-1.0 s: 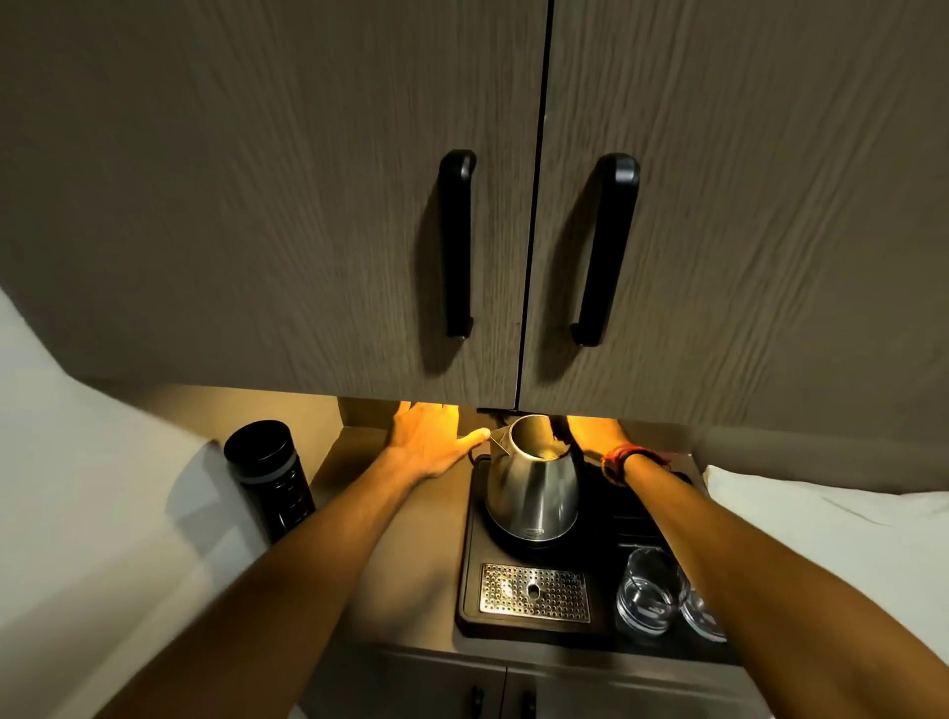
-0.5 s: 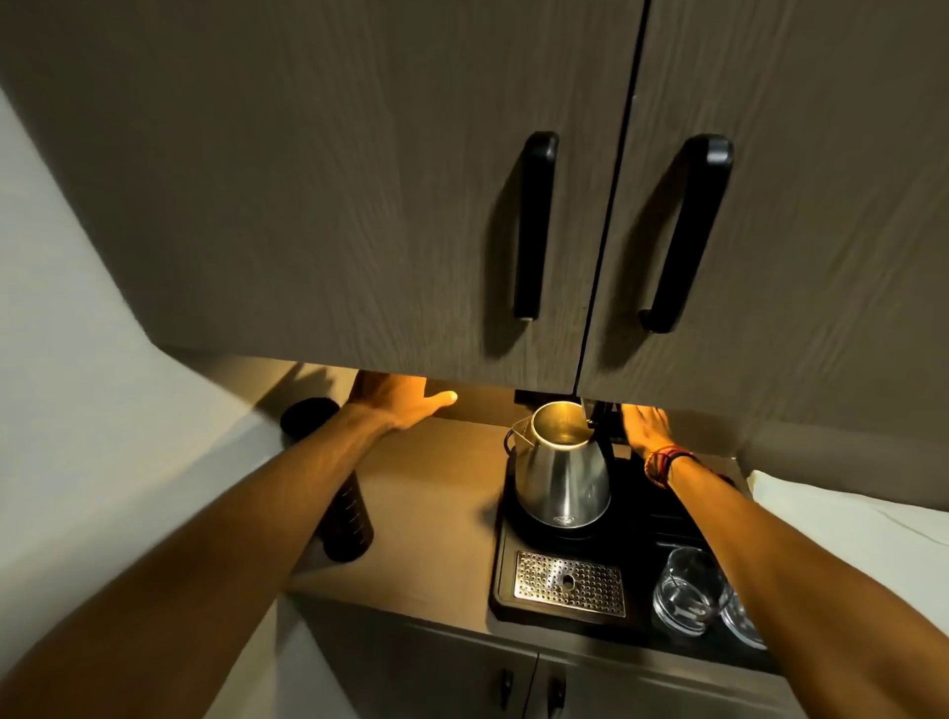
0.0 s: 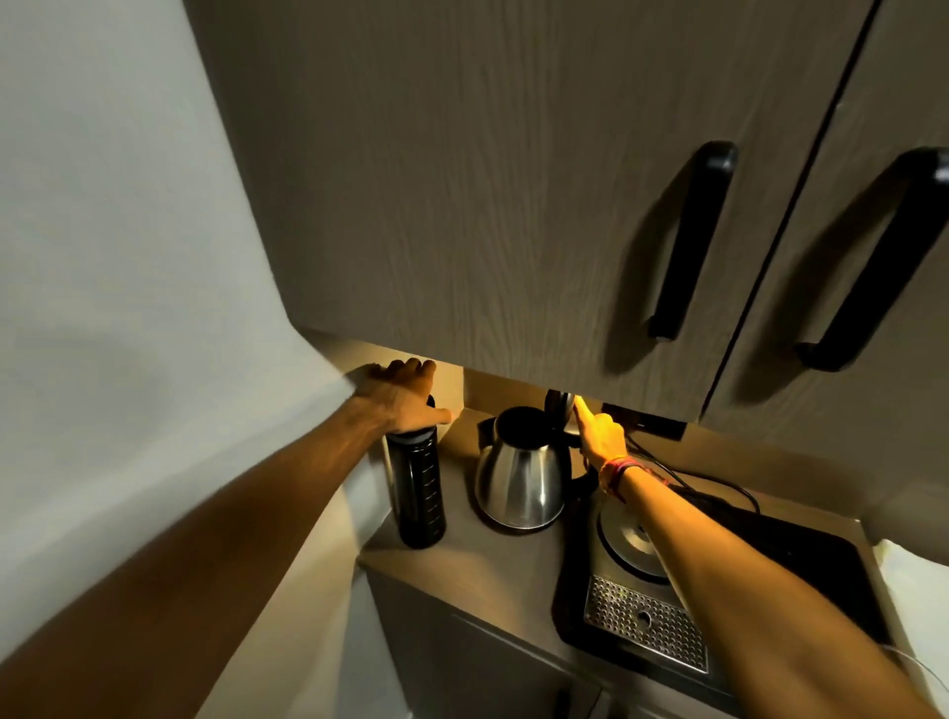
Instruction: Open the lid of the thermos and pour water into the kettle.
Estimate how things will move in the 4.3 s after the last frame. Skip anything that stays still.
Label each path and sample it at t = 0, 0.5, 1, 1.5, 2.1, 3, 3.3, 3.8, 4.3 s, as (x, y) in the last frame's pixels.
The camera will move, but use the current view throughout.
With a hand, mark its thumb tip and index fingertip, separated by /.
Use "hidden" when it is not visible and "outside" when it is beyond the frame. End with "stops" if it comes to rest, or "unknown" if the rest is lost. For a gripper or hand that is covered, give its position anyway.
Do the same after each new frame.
tall black thermos: (417, 479) (417, 479) (417, 479) (417, 479) (419, 484) (408, 452) (407, 451) (436, 444) (435, 480)
round black thermos lid: (411, 415) (411, 410) (459, 499) (499, 574) stops
left hand: (449, 414)/(427, 366) (443, 417)/(408, 381) (523, 552)/(506, 502) (516, 509)/(494, 458) (460, 457)/(426, 429) (479, 455)/(451, 417) (478, 459)/(451, 414) (483, 455)/(454, 414) (460, 466)/(420, 430)
right hand: (578, 415)/(587, 439) (553, 413)/(563, 434) (552, 410)/(565, 391) (556, 414)/(575, 391) (551, 413)/(577, 392) (555, 409)/(582, 400) (554, 409)/(583, 400) (552, 409)/(583, 403) (536, 410)/(538, 408)

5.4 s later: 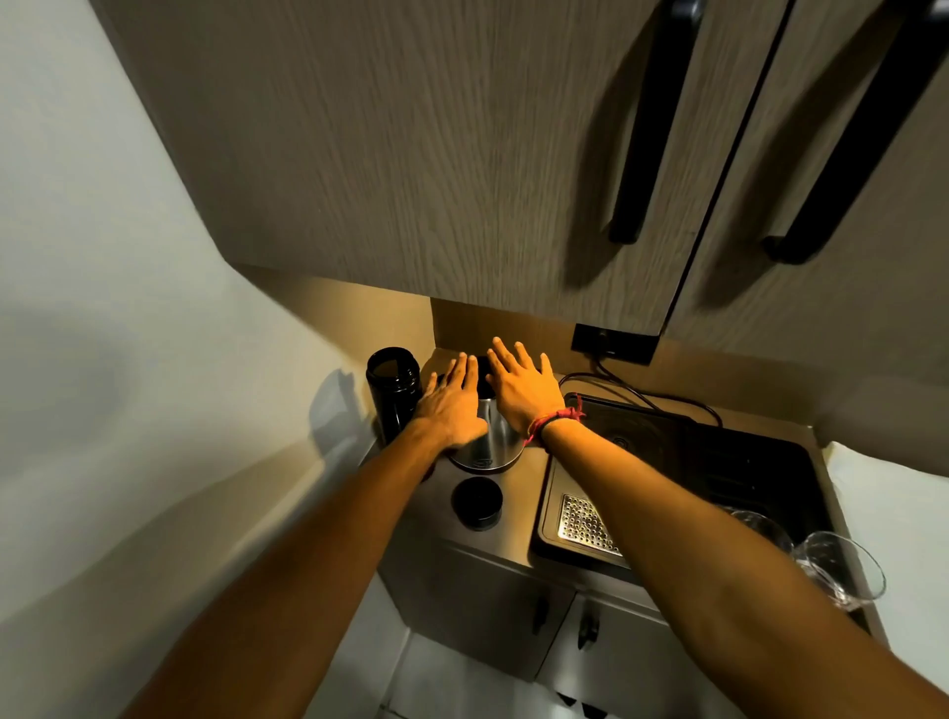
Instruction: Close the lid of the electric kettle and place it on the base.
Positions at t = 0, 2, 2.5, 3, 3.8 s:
stainless steel electric kettle: (488, 422) (491, 427) (510, 416) (636, 416) (653, 440)
left hand: (480, 421)/(470, 355) (497, 434)/(473, 358) (527, 415)/(494, 349) (667, 418)/(620, 360) (650, 441)/(644, 351)
right hand: (492, 381)/(492, 351) (541, 412)/(536, 389) (572, 381)/(571, 368) (712, 401)/(704, 387) (744, 430)/(754, 368)

